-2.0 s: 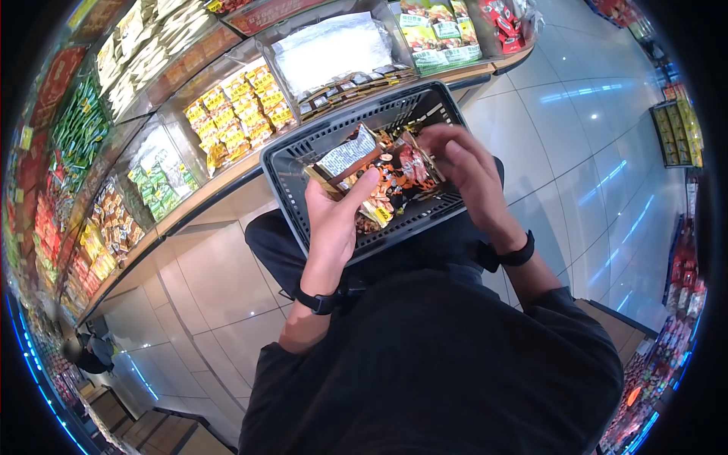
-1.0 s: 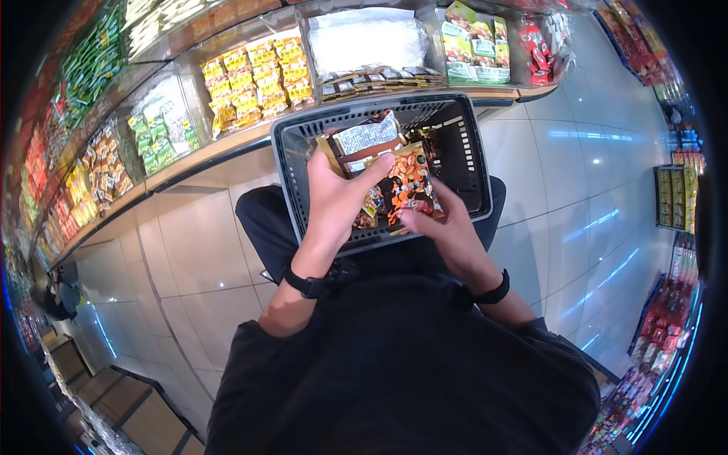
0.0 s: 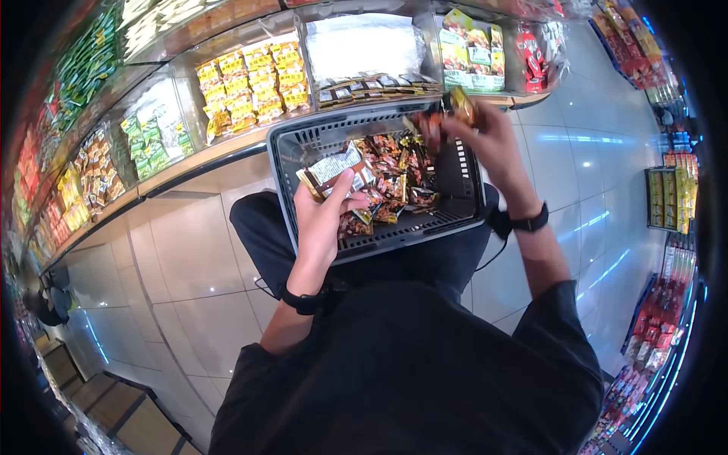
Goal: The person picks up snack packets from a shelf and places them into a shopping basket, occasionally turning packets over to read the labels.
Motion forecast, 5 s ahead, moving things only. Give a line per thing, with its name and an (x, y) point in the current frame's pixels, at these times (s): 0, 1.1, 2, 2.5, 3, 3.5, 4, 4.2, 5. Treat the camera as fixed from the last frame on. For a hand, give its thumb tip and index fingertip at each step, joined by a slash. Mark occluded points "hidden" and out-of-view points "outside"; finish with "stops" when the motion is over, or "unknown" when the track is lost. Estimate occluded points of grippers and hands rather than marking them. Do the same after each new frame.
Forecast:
brown and orange snack packet: (444, 118) (386, 73) hidden hidden hidden hidden hidden hidden hidden
brown snack packet with white label: (337, 173) (368, 161) (448, 166) (452, 183) (454, 180) (455, 172) (466, 176) (462, 188) (463, 162)
left hand: (349, 171)/(347, 165) (371, 158)/(373, 153) (376, 82)/(372, 62) (373, 78)/(373, 70) (398, 82)/(397, 51) (409, 87)/(402, 65) (475, 147)/(461, 162) (486, 150)/(465, 167) (467, 174)/(467, 132)
right hand: (446, 125)/(446, 109) (396, 81)/(388, 69) (457, 169)/(456, 160) (460, 188)/(459, 179) (461, 188)/(463, 174) (467, 187)/(463, 177) (486, 188)/(475, 191) (480, 209)/(464, 215) (476, 173)/(441, 176)

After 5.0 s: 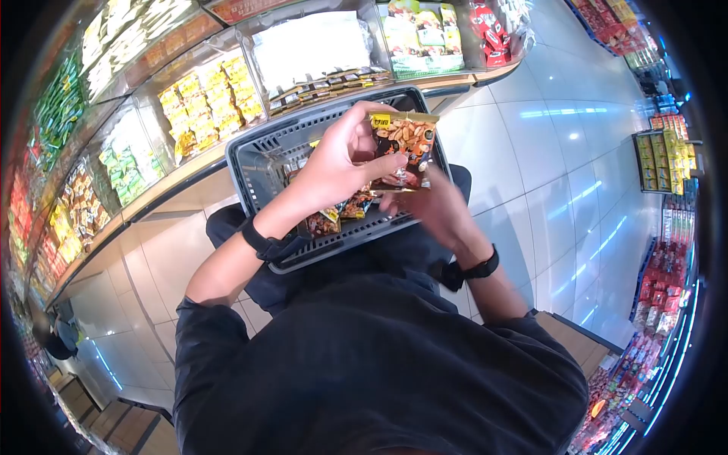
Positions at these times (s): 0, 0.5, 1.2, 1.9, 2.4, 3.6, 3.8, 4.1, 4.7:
brown snack packet with white label: (402, 150) (387, 64) (358, 70) hidden hidden hidden hidden hidden hidden
brown and orange snack packet: hidden hidden hidden hidden hidden hidden hidden (332, 187) (317, 191)
left hand: (402, 162)/(399, 119) (361, 92)/(354, 57) (350, 89)/(342, 67) (350, 91)/(343, 69) (350, 92)/(341, 68) (338, 201)/(323, 177) (344, 208)/(329, 183) (334, 198)/(324, 174) (328, 188)/(310, 157)
right hand: (420, 159)/(385, 168) (391, 68)/(396, 61) (368, 63)/(358, 58) (372, 72)/(360, 62) (366, 91)/(356, 61) (376, 189)/(364, 169) (362, 190)/(359, 174) (364, 192)/(360, 173) (354, 204)/(358, 177)

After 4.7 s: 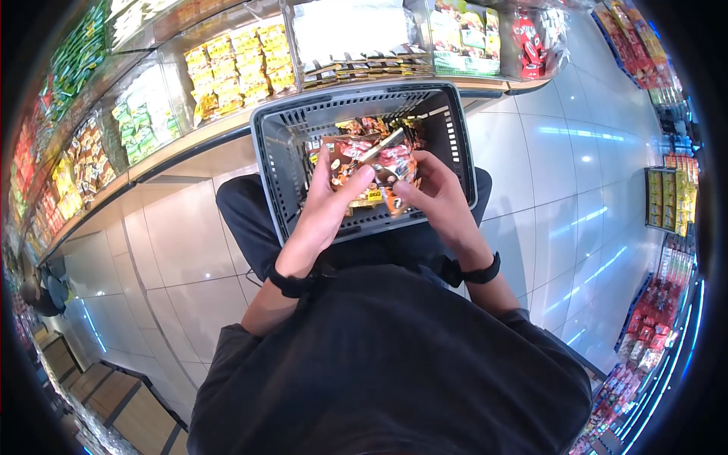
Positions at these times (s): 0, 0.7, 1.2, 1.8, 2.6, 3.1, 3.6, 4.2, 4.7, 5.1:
brown snack packet with gold edges: (394, 171) (394, 205) (392, 200) (383, 217) (314, 52) (313, 66) hidden hidden hidden hidden
brown and orange snack packet: (353, 171) (343, 187) (335, 191) (337, 190) (312, 189) (322, 184) (328, 187) (381, 201) (364, 189) (364, 187)
left hand: (367, 169)/(348, 135) (352, 169)/(347, 152) (360, 199)/(339, 165) (357, 204)/(355, 169) (314, 176)/(325, 160) (321, 169)/(332, 156) (327, 169)/(340, 165) (372, 197)/(366, 199) (351, 170)/(371, 158) (345, 162)/(375, 145)
right hand: (392, 190)/(396, 163) (418, 198)/(425, 182) (417, 187)/(414, 179) (399, 217)/(396, 178) (319, 52)/(317, 50) (315, 69)/(317, 64) (337, 64)/(336, 69) (389, 198)/(391, 192) (385, 223)/(379, 216) (388, 217)/(388, 210)

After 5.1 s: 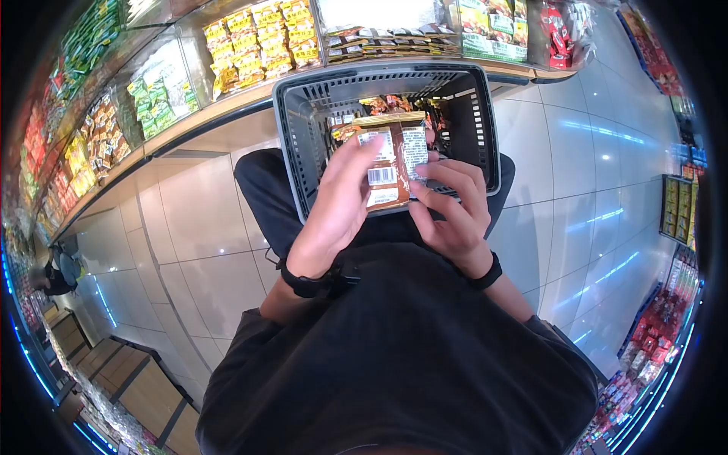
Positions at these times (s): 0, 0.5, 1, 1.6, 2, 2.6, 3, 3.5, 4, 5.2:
brown and orange snack packet: (392, 162) (416, 140) (394, 6) (369, 32) (368, 38) hidden hidden hidden hidden hidden
brown snack packet with barcode: hidden hidden hidden hidden hidden hidden hidden hidden (394, 112) (418, 159)
left hand: (375, 133)/(405, 119) (411, 147)/(386, 95) (364, 47)/(348, 22) (375, 61)/(348, 26) (368, 72)/(353, 31) (362, 76)/(351, 35) (377, 100)/(382, 85) (377, 154)/(364, 118) (375, 139)/(356, 114) (402, 149)/(395, 108)
right hand: (416, 194)/(418, 186) (427, 152)/(422, 119) (406, 2)/outside (385, 37)/(373, 22) (369, 49)/(357, 24) (363, 48)/(364, 23) (417, 92)/(416, 81) (401, 137)/(408, 105) (402, 111)/(401, 104) (448, 185)/(422, 179)

